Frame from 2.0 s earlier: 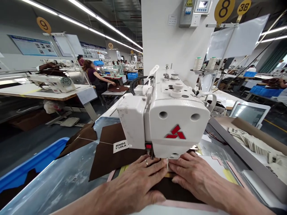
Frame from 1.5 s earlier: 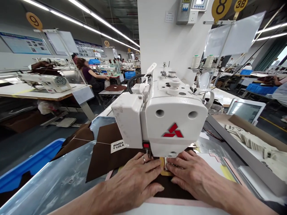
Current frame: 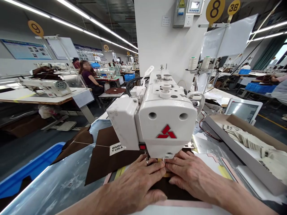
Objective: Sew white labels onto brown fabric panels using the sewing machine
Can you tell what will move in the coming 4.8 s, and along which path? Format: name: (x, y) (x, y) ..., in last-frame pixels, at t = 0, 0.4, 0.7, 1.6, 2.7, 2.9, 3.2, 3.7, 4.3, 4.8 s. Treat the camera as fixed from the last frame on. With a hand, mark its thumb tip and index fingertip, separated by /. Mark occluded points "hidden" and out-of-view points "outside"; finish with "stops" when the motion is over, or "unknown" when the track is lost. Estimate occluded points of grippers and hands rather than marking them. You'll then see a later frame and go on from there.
brown fabric panel: (167, 183) (166, 183) (165, 184) (163, 181) (162, 180) (162, 180) (162, 182) (163, 174) (162, 170) (161, 173)
left hand: (161, 198)/(168, 174) (155, 192)/(165, 170) (154, 185)/(164, 170) (143, 192)/(152, 169) (145, 195)/(152, 171) (145, 195)/(153, 171) (146, 198)/(154, 171) (147, 184)/(153, 165) (146, 180)/(151, 163) (140, 184)/(149, 165)
right hand: (170, 181)/(164, 170) (170, 182)/(163, 169) (171, 182)/(162, 169) (171, 185)/(163, 169) (171, 185)/(162, 170) (171, 185)/(162, 170) (171, 185)/(162, 169) (171, 176)/(162, 164) (172, 171)/(163, 162) (176, 173)/(168, 163)

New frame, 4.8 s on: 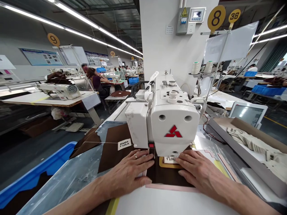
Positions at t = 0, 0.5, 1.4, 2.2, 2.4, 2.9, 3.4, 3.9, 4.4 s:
brown fabric panel: (167, 171) (161, 179) (163, 177) (168, 178) (170, 178) (167, 177) (166, 177) (170, 175) (170, 175)
white BIMBA Y LOLA label: (170, 159) (162, 164) (163, 162) (166, 162) (165, 163) (166, 162) (166, 162) stops
left hand: (148, 180)/(155, 163) (153, 193)/(158, 169) (154, 172)/(155, 172) (164, 182)/(169, 168) (165, 186)/(169, 169) (163, 185)/(168, 165) (167, 192)/(172, 165) (162, 188)/(169, 167) (158, 190)/(169, 167)
right hand: (181, 172)/(173, 162) (174, 189)/(168, 171) (174, 187)/(169, 171) (173, 189)/(168, 174) (180, 178)/(172, 168) (171, 190)/(166, 173) (170, 188)/(166, 173) (193, 187)/(187, 174) (193, 179)/(189, 172)

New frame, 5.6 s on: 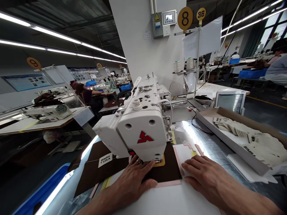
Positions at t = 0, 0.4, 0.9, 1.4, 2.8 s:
brown fabric panel: (159, 169) (159, 170) (162, 176) (164, 178) (133, 197)
white BIMBA Y LOLA label: (156, 161) (155, 162) (162, 166) (162, 166) (132, 193)
left hand: (155, 182)/(156, 161) (152, 186)/(154, 160) (138, 195)/(145, 173) (150, 201)/(157, 186) (125, 207)/(135, 190)
right hand: (186, 177)/(182, 172) (188, 178)/(182, 174) (186, 179)/(180, 174) (185, 189)/(177, 180) outside

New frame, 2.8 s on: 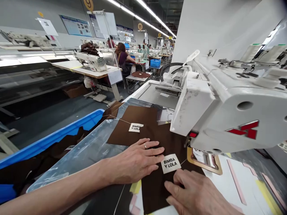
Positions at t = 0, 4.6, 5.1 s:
right hand: (170, 189)/(166, 186) outside unknown

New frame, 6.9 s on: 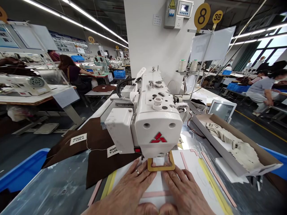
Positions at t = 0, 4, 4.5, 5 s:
right hand: (161, 202)/(162, 172) outside unknown

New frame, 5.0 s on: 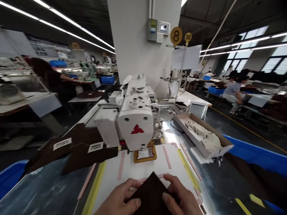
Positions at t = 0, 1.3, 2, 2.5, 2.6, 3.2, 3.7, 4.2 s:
plain brown fabric panel: (152, 197) (143, 184) (146, 179) (147, 178) (147, 177) (145, 175) (146, 171) (146, 169)
left hand: (141, 199)/(142, 193) (125, 171)/(115, 174) unknown
right hand: (163, 195)/(162, 178) (162, 169)/(164, 171) (159, 151)/(159, 155) (158, 145)/(160, 151) (161, 146)/(162, 150) (157, 172)/(155, 160) (160, 154)/(153, 148) (162, 159)/(158, 152)

